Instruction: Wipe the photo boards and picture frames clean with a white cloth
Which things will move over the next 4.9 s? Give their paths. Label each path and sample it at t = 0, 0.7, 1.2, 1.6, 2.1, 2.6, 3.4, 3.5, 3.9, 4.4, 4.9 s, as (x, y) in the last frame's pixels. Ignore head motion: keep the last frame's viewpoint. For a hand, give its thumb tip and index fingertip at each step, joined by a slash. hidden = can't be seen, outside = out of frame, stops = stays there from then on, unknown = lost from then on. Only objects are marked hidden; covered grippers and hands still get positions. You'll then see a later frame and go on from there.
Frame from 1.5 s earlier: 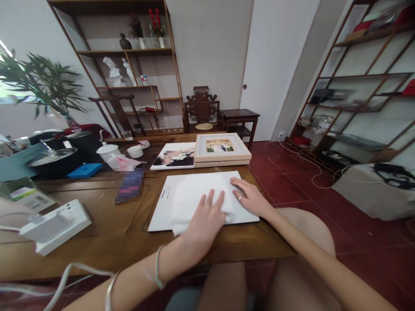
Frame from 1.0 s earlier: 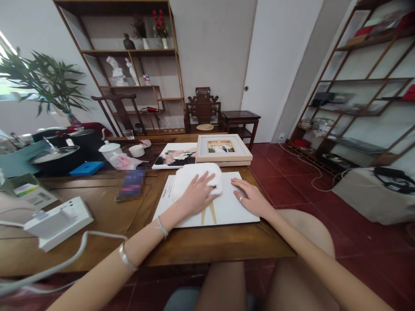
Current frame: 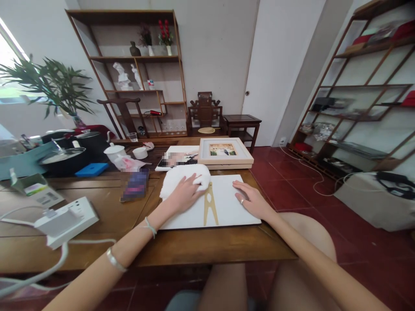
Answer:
folded white cloth: (185, 182) (169, 189) (165, 229) (166, 190) (209, 188) (205, 187) (210, 192) (210, 185) (230, 228) (207, 183) (215, 211)
left hand: (205, 191)/(205, 190) (191, 200)/(190, 202) (188, 244)/(189, 246) (190, 187)/(184, 196) (233, 198)/(228, 198) (230, 197)/(226, 194) (235, 205)/(231, 201) (237, 196)/(232, 194) (256, 249)/(254, 241) (224, 193)/(224, 190) (233, 228)/(234, 226)
right hand: (237, 194)/(230, 186) (237, 194)/(230, 186) (237, 195)/(230, 186) (237, 194)/(230, 186) (238, 195)/(230, 186) (237, 194)/(230, 186) (241, 189)/(233, 181) (245, 184)/(240, 174) (247, 182)/(239, 177) (238, 193)/(231, 184) (240, 192)/(231, 184)

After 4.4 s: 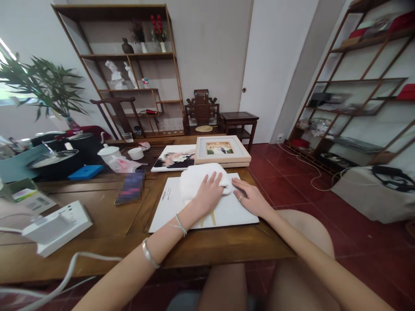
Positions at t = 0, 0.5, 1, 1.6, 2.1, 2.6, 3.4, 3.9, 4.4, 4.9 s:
folded white cloth: (204, 182) (213, 211) (206, 197) (197, 184) (200, 223) (184, 182) (173, 183) (173, 214) (174, 186) (171, 204)
left hand: (221, 192)/(222, 189) (231, 228)/(231, 226) (228, 213)/(227, 210) (217, 197)/(214, 196) (219, 239)/(220, 237) (205, 185)/(201, 187) (193, 194)/(189, 197) (191, 238)/(185, 239) (190, 196)/(190, 197) (186, 219)/(189, 222)

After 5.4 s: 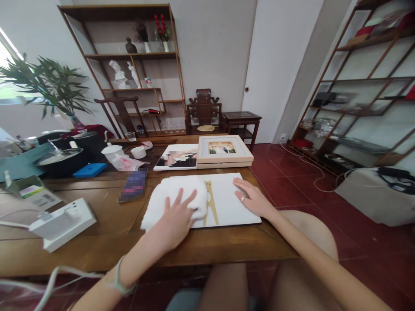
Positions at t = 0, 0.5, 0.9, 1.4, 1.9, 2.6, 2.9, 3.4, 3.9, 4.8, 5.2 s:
folded white cloth: (176, 202) (176, 192) (195, 204) (194, 183) (212, 216) (221, 197) (225, 217) (220, 179) (209, 183) (213, 206) (211, 196)
left hand: (190, 216)/(194, 218) (193, 198)/(198, 196) (211, 219)/(215, 217) (213, 192)/(215, 190) (230, 233)/(232, 229) (238, 215)/(240, 207) (244, 237)/(245, 230) (241, 185)/(240, 184) (226, 197)/(226, 193) (231, 220)/(231, 216) (226, 210)/(228, 206)
right hand: (236, 192)/(231, 183) (236, 192)/(231, 183) (237, 192)/(231, 183) (236, 192)/(231, 183) (238, 191)/(230, 183) (245, 182)/(238, 175) (244, 183)/(236, 179) (239, 193)/(230, 190) (240, 190)/(232, 184) stops

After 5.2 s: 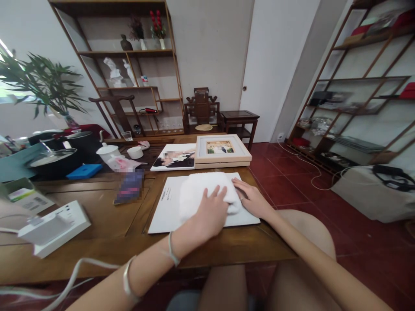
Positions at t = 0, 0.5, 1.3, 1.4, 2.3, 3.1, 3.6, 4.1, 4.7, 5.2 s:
folded white cloth: (209, 197) (214, 221) (208, 217) (206, 211) (170, 219) (170, 215) (172, 183) (177, 205) (169, 205) (168, 191)
left hand: (225, 211)/(226, 207) (235, 241)/(234, 232) (225, 227)/(225, 230) (223, 224)/(224, 226) (182, 236)/(193, 236) (189, 232)/(195, 234) (188, 195)/(185, 193) (188, 227)/(190, 226) (185, 219)/(187, 222) (181, 204)/(187, 204)

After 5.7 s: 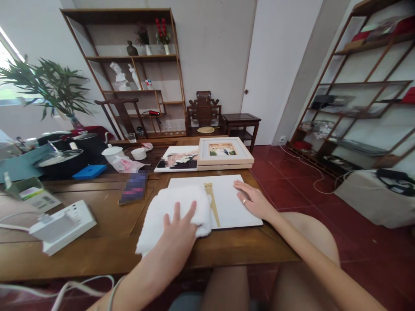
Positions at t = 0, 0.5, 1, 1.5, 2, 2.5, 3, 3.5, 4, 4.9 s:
folded white cloth: (176, 217) (185, 182) (200, 214) (203, 185) (216, 225) (211, 188) (213, 197) (224, 205) (212, 193) (216, 219)
left hand: (189, 228)/(195, 229) (205, 188)/(207, 186) (215, 229)/(219, 227) (224, 193)/(223, 191) (240, 247)/(237, 241) (229, 199)/(227, 194) (231, 211)/(231, 204) (241, 224)/(242, 213) (235, 203)/(231, 201) (234, 238)/(235, 230)
right hand: (239, 194)/(231, 186) (238, 194)/(231, 186) (239, 194)/(231, 186) (239, 194)/(232, 186) (240, 194)/(231, 187) (240, 194)/(231, 186) (241, 195)/(230, 186) (245, 186)/(238, 176) (241, 193)/(230, 187) (243, 196)/(231, 187)

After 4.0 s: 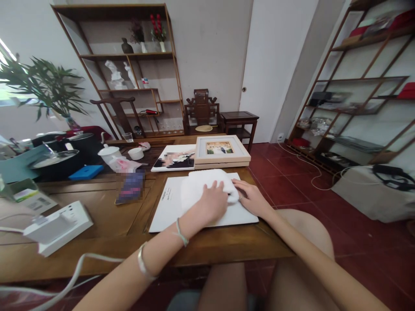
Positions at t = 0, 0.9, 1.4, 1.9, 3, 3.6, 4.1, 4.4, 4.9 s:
folded white cloth: (208, 192) (212, 217) (206, 186) (205, 197) (187, 183) (176, 202) (173, 211) (171, 201) (169, 207)
left hand: (230, 202)/(228, 200) (229, 236)/(231, 228) (226, 202)/(224, 198) (214, 212)/(222, 209) (205, 189)/(207, 188) (185, 214)/(193, 214) (176, 230)/(191, 228) (173, 217)/(186, 220) (169, 227)/(183, 227)

